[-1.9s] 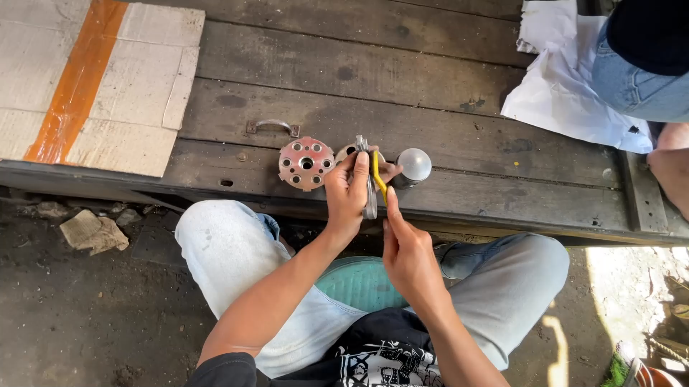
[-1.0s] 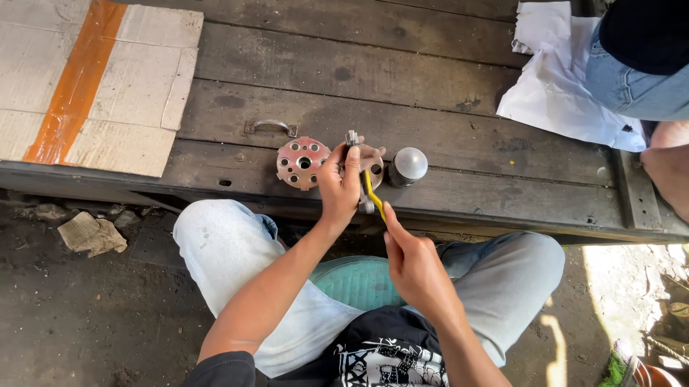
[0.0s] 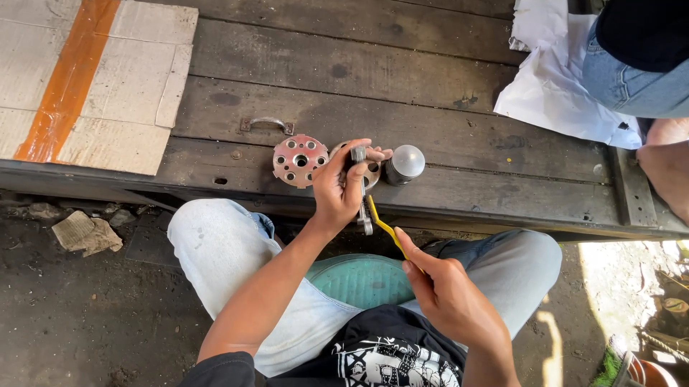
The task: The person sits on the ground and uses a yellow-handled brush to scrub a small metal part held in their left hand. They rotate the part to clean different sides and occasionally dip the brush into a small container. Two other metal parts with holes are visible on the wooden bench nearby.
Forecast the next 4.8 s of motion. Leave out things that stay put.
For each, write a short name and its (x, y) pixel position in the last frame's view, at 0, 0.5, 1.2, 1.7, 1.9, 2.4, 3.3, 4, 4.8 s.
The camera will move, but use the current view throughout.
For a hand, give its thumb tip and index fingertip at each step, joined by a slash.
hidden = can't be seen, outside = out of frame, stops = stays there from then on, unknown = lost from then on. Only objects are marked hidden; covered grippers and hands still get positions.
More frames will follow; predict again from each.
yellow-handled brush: (386, 228) (375, 176) (379, 218) (373, 201) (388, 202) (376, 180) (385, 171) (374, 169) (382, 180)
curved metal brake shoe: (363, 191) (362, 176) (357, 195) (355, 182) (368, 191) (362, 179) (374, 179) (366, 173) (367, 174)
left hand: (359, 159)/(370, 145) (356, 151)/(376, 146) (345, 171)/(357, 149) (343, 153)/(357, 140) (363, 163)/(374, 151) (351, 153)/(370, 147) (369, 155)/(387, 160) (371, 143)/(384, 152) (363, 149)/(383, 151)
right hand: (410, 268)/(397, 229) (385, 217)/(381, 182) (403, 264)/(393, 222) (391, 249)/(387, 207) (412, 242)/(402, 202) (393, 223)/(383, 187) (395, 216)/(396, 177) (385, 216)/(381, 178) (398, 224)/(394, 186)

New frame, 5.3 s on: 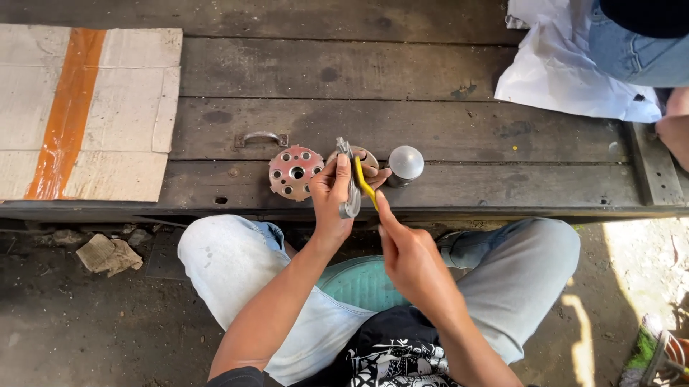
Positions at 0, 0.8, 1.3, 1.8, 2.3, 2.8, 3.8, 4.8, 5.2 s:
yellow-handled brush: (367, 188) (372, 196) (373, 210) (374, 222) (376, 221) (388, 184) (415, 177) (394, 174) (391, 179)
curved metal brake shoe: (351, 180) (349, 175) (349, 188) (348, 193) (353, 195) (369, 173) (374, 192) (367, 190) (365, 188)
left hand: (344, 159)/(366, 159) (340, 144)/(362, 136) (358, 155)/(374, 146) (363, 163)/(375, 151) (367, 166)/(383, 153) (380, 183)/(382, 154) (380, 186)/(390, 173) (371, 178)/(385, 174) (365, 180)/(379, 172)
right hand: (382, 234)/(377, 193) (397, 235)/(384, 203) (409, 241)/(387, 224) (412, 247)/(388, 224) (418, 243)/(392, 221) (422, 219)/(404, 192) (437, 213)/(425, 184) (424, 213)/(403, 181) (422, 220)/(401, 192)

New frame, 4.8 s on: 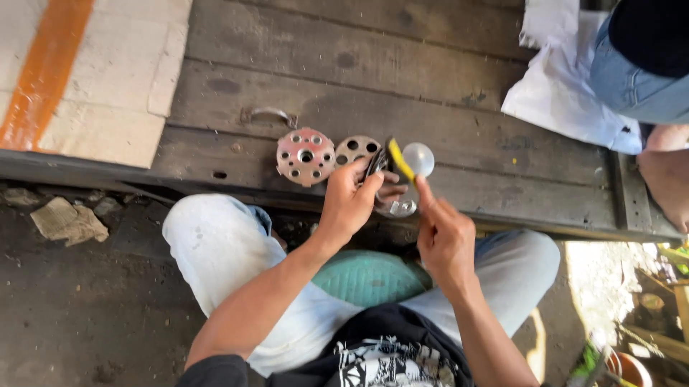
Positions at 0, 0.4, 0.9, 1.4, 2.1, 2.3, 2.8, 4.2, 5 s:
yellow-handled brush: (407, 170) (402, 175) (399, 178) (402, 180) (406, 174) (404, 174) (420, 149) (403, 206) (371, 243)
curved metal brake shoe: (379, 183) (378, 181) (379, 179) (376, 183) (374, 186) (368, 188) (372, 170) (367, 200) (348, 203)
left hand: (385, 171)/(399, 168) (380, 172)/(393, 166) (383, 174)/(394, 170) (383, 179)/(391, 172) (379, 181)/(389, 173) (374, 181)/(384, 171) (381, 156)/(389, 144) (370, 169)/(381, 161) (347, 175)/(364, 174)
right hand: (430, 212)/(417, 178) (427, 219)/(412, 189) (421, 223)/(410, 194) (423, 223)/(412, 192) (425, 221)/(412, 190) (428, 214)/(416, 188) (445, 179)/(437, 160) (417, 245)/(412, 217) (393, 281)/(380, 252)

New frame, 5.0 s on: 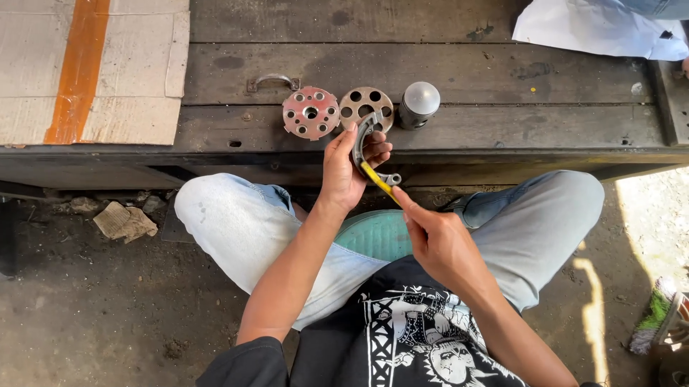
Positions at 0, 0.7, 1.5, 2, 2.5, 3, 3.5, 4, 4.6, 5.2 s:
yellow-handled brush: (383, 185) (382, 182) (370, 178) (368, 170) (372, 177) (369, 181) (367, 165) (378, 176) (378, 176) (364, 169)
curved metal brake shoe: (358, 154) (357, 151) (346, 145) (354, 150) (346, 146) (341, 147) (353, 148) (347, 143) stops
left hand: (353, 125)/(370, 123) (348, 122)/(366, 137) (333, 118)/(355, 132) (340, 122)/(363, 132) (334, 120)/(355, 116) (330, 119)/(348, 116) (343, 117)/(362, 118) (337, 115)/(356, 105) (339, 116)/(357, 105) (336, 126)/(354, 114)
right hand: (410, 219)/(393, 192) (415, 210)/(396, 185) (403, 213)/(382, 182) (397, 206)/(379, 172) (406, 210)/(385, 180) (400, 212)/(382, 182) (397, 198)/(380, 170) (409, 206)/(392, 180) (407, 207)/(391, 180) (389, 210)/(376, 176)

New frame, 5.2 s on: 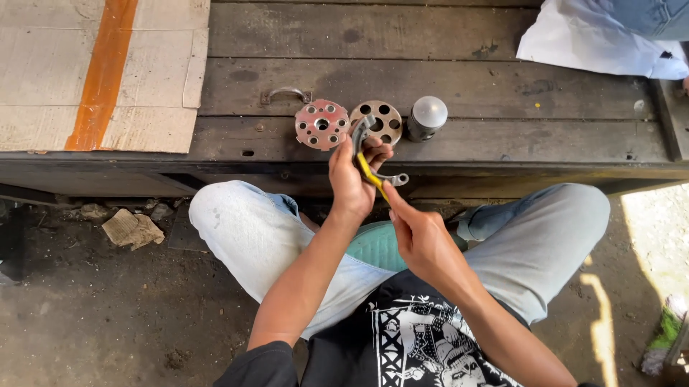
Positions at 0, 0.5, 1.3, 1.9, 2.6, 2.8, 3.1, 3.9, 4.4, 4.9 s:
yellow-handled brush: (374, 178) (377, 154) (390, 190) (396, 191) (395, 187) (387, 184) (389, 184) (379, 161) (389, 151) (399, 173)
curved metal brake shoe: (357, 154) (367, 154) (362, 157) (365, 155) (369, 154) (359, 151) (362, 152) (367, 152) (376, 151) (370, 145)
left hand: (346, 137)/(363, 126) (357, 137)/(368, 115) (353, 128)/(371, 122) (357, 127)/(378, 123) (363, 130)/(384, 131) (352, 129)/(370, 122) (355, 127)/(374, 131) (354, 138)/(364, 117) (367, 141)/(374, 119) (354, 130)/(365, 121)
right hand: (397, 219)/(385, 186) (394, 197)/(388, 165) (429, 220)/(406, 194) (434, 220)/(414, 197) (427, 216)/(410, 190) (418, 215)/(401, 190) (426, 214)/(405, 188) (394, 207)/(388, 173) (406, 193)/(401, 160) (416, 212)/(411, 183)

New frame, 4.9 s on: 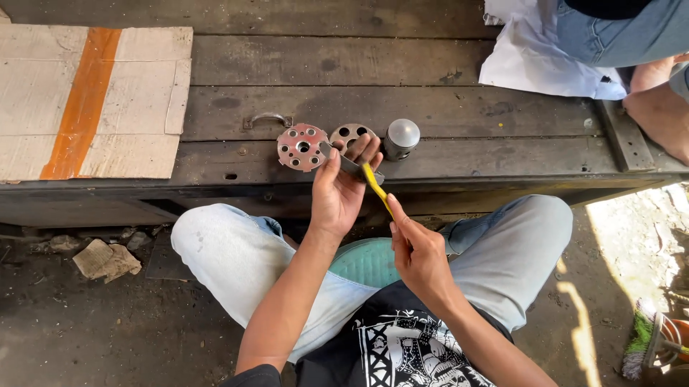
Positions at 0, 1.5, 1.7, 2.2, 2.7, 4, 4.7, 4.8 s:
yellow-handled brush: (378, 190) (399, 200) (385, 191) (398, 198) (396, 170) (389, 188) (393, 180) (387, 175)
curved metal brake shoe: (350, 166) (360, 173) (369, 171) (372, 166) (389, 178) (367, 166) (378, 174) (377, 177)
left hand: (334, 152)/(344, 143) (334, 154)/(350, 155) (360, 158)/(376, 155) (369, 172)/(386, 161) (386, 181)/(404, 177) (364, 170)/(382, 160) (373, 176)/(393, 165) (369, 174)/(390, 162)
right hand: (396, 227)/(389, 199) (411, 235)/(408, 210) (400, 224)/(394, 198) (419, 237)/(408, 207) (420, 210)/(406, 179) (417, 229)/(400, 197) (421, 220)/(405, 187) (412, 216)/(399, 182)

